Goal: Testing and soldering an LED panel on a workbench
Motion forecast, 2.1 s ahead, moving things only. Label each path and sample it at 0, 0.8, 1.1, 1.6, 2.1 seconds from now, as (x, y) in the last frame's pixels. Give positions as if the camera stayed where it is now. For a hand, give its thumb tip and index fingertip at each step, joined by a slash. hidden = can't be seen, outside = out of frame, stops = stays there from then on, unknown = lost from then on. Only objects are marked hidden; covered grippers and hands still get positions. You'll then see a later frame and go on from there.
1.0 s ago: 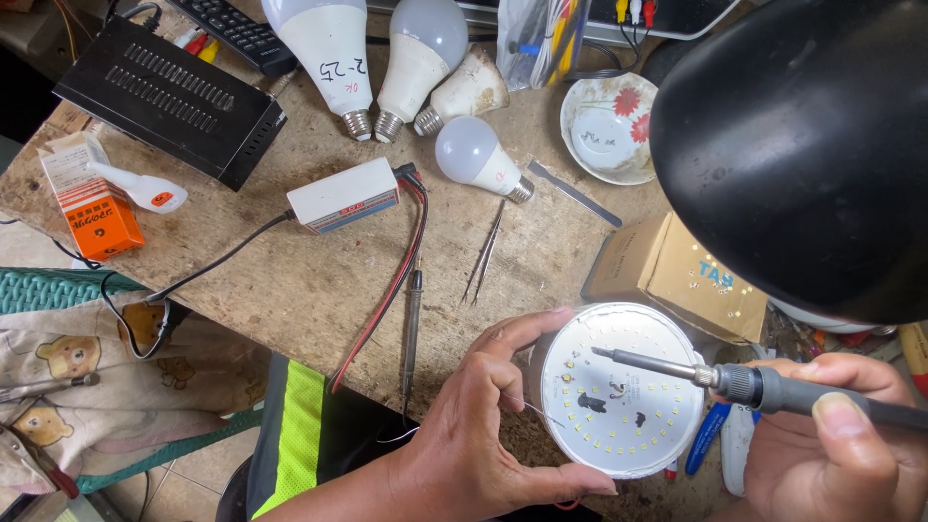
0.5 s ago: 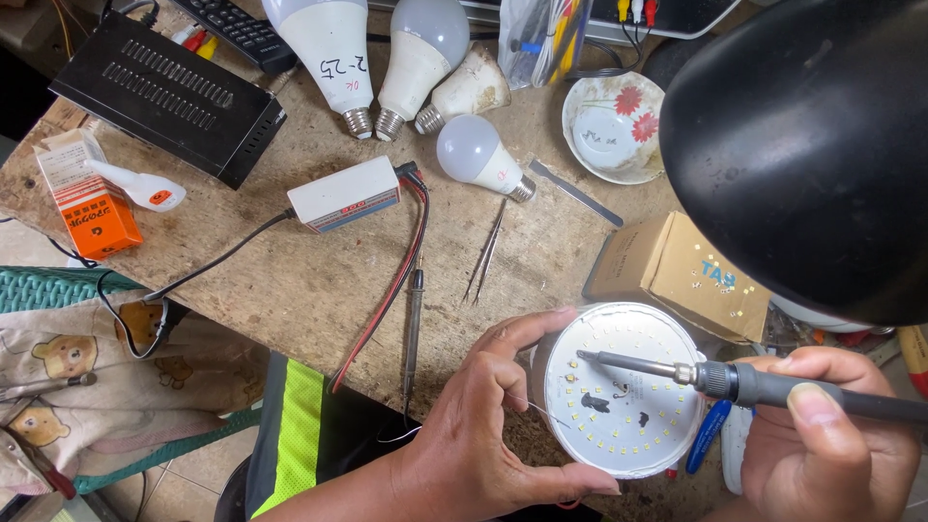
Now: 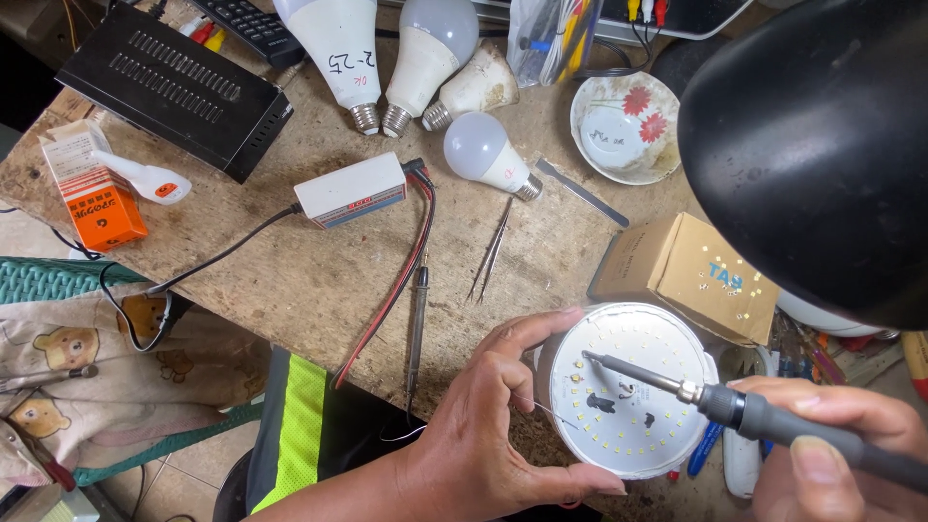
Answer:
soldering iron with grey handle: (751, 415) (748, 439) (749, 436) (795, 439) outside
round white LED panel: (628, 390) (632, 392) (634, 393) (644, 394) (592, 365)
left hand: (610, 481)/(521, 401) (616, 485)/(526, 406) (618, 486)/(528, 403) (626, 489)/(534, 400) (578, 444)/(530, 320)
right hand: (811, 443)/(807, 409) (807, 472)/(807, 439) (809, 473)/(810, 432) (886, 491)/(881, 444) outside

